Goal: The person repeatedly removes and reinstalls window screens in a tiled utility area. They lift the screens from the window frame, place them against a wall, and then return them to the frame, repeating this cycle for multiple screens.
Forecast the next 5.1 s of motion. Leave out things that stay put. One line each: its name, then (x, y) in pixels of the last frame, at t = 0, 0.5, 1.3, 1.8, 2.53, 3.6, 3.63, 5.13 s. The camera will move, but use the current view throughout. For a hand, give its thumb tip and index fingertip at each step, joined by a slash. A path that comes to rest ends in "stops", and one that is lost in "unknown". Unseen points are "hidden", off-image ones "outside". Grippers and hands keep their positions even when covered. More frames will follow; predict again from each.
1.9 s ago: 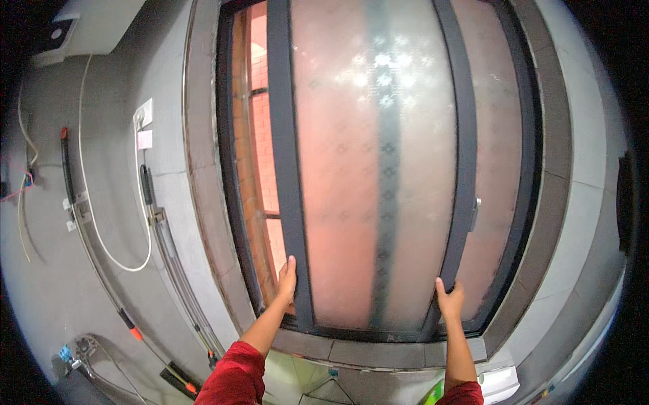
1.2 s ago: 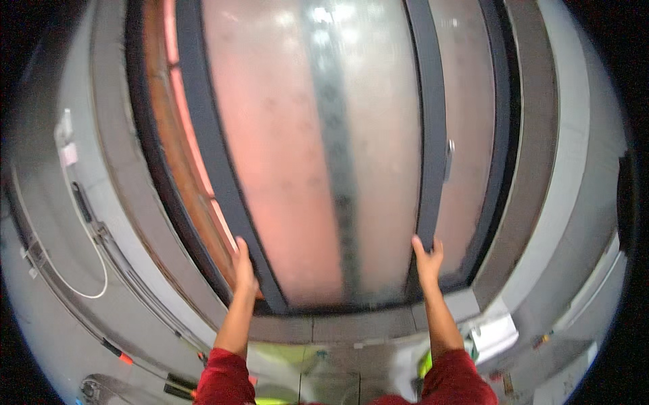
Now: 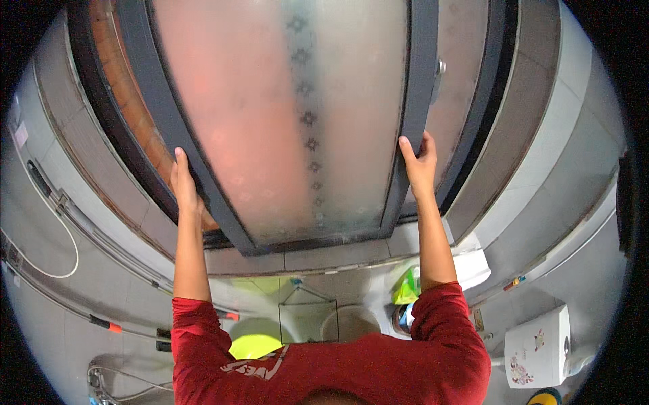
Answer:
frosted glass window sash with gray frame: (294, 81) (292, 49) (274, 142) (274, 153) (121, 358) outside hidden outside
left hand: (179, 149)/(192, 146) (156, 97)/(168, 103) (124, 159)/(147, 156) (169, 325)/(185, 315) outside unknown
right hand: (404, 137)/(415, 129) (421, 90)/(414, 101) (451, 134)/(439, 137) (467, 271)/(447, 265) (436, 378)/(432, 348) outside outside outside

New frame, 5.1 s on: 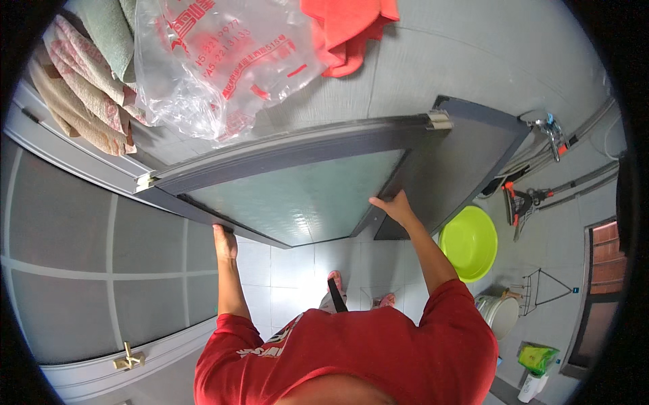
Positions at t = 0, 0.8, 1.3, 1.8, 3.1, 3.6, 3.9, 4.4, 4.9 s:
frosted glass window sash with gray frame: (302, 197) (317, 198) (322, 204) (322, 206) (306, 181) (308, 172) (311, 170) (303, 167) (303, 167)
clear plastic bag with red print: (223, 61) (223, 61) (223, 61) (223, 61) (224, 56) (213, 49) (206, 51) stops
left hand: (214, 226)/(220, 209) (233, 205)/(241, 195) (238, 210)/(245, 199) (237, 214)/(242, 203) (213, 154)/(219, 148) (219, 134)/(225, 132) (221, 142)/(220, 138) (233, 199)/(237, 201) (376, 287)/(370, 292)
right hand: (371, 198)/(381, 183) (374, 198)/(384, 187) (375, 203)/(383, 195) (370, 203)/(378, 193) (253, 88)/(242, 81) (266, 99)/(246, 91) (339, 196)/(329, 188) (453, 321)/(454, 313) (470, 390)/(472, 385)

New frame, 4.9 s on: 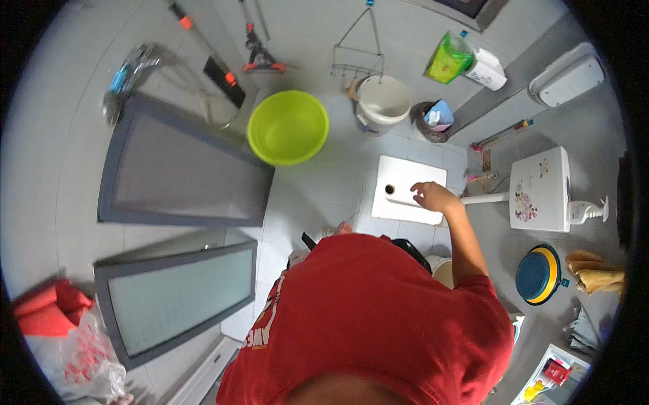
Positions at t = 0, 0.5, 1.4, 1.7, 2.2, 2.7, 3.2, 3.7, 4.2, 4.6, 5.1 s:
frosted glass window sash with gray frame: (461, 6) (461, 6) (461, 6) outside outside outside hidden outside outside outside outside
left hand: (278, 263)/(284, 268) (296, 181)/(298, 180) outside outside outside outside outside outside outside outside outside
right hand: (414, 198)/(411, 191) (429, 151)/(427, 147) (471, 14)/(469, 14) (474, 10)/(471, 10) (484, 16)/(482, 15) outside outside outside outside outside outside

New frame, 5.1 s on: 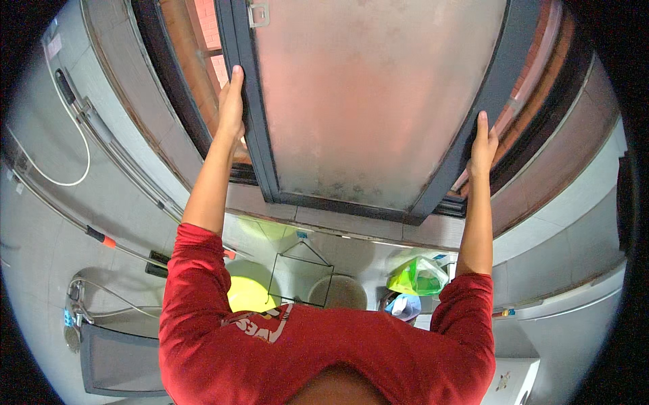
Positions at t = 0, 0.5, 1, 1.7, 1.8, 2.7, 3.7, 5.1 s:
frosted glass window sash with gray frame: (370, 81) (375, 98) (353, 98) (322, 242) (295, 292) outside hidden outside
left hand: (237, 68)/(253, 74) (223, 72)/(242, 80) (193, 176)/(212, 175) (188, 352)/(200, 352) (183, 366)/(193, 363) unknown
right hand: (485, 109)/(477, 107) (507, 94)/(497, 97) (483, 200)/(477, 189) (479, 350)/(474, 321) (485, 371)/(479, 331) outside/(192, 388) outside outside

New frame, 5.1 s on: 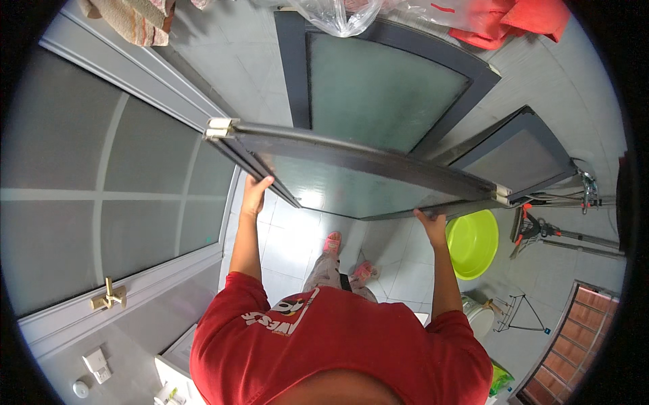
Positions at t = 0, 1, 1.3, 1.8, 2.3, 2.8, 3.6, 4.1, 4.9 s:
frosted glass window sash with gray frame: (350, 187) (351, 130) (355, 124) (360, 121) (364, 122) (382, 126) stops
mesh window screen with gray frame: (502, 167) (502, 167) (502, 167) (502, 167) (502, 167) (491, 164) (499, 164) (489, 183) (564, 233)
left hand: (271, 177)/(265, 164) (270, 68)/(272, 66) (272, 68)/(274, 68) (272, 69)/(271, 69) (252, 77)/(253, 76) (403, 161)/(398, 149) (475, 119)/(469, 128) (469, 162)/(461, 164) (554, 154)/(545, 143)
right hand: (416, 213)/(426, 200) (425, 119)/(446, 122) (423, 117)/(446, 117) (422, 121)/(444, 118) (428, 131)/(448, 120) (511, 191)/(515, 189) (528, 176)/(529, 174) (508, 209)/(512, 202) (538, 303)/(544, 296)

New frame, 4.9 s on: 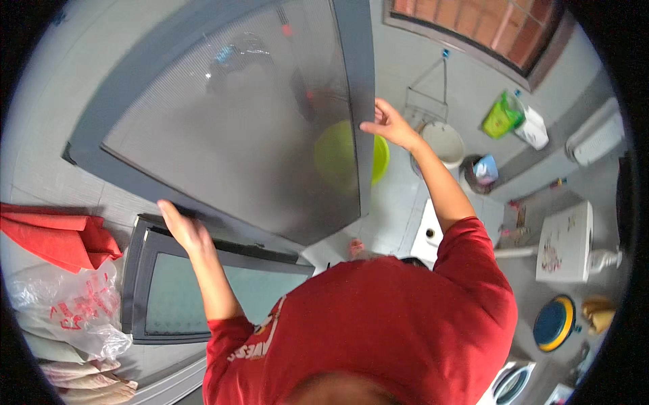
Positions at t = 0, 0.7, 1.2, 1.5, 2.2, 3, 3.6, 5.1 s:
mesh window screen with gray frame: (259, 127) (375, 91) (458, 114) (528, 153) (528, 31) outside outside outside
left hand: (160, 204)/(167, 191) (291, 197)/(263, 173) (351, 134)/(351, 127) (441, 120)/(438, 124) (450, 19)/(456, 26) outside outside outside
right hand: (360, 137)/(357, 122) (467, 162)/(464, 157) (505, 195)/(504, 187) (580, 206)/(575, 201) (559, 128)/(557, 127) (546, 36)/(548, 38) (543, 12)/(545, 14) (545, 10)/(547, 11)

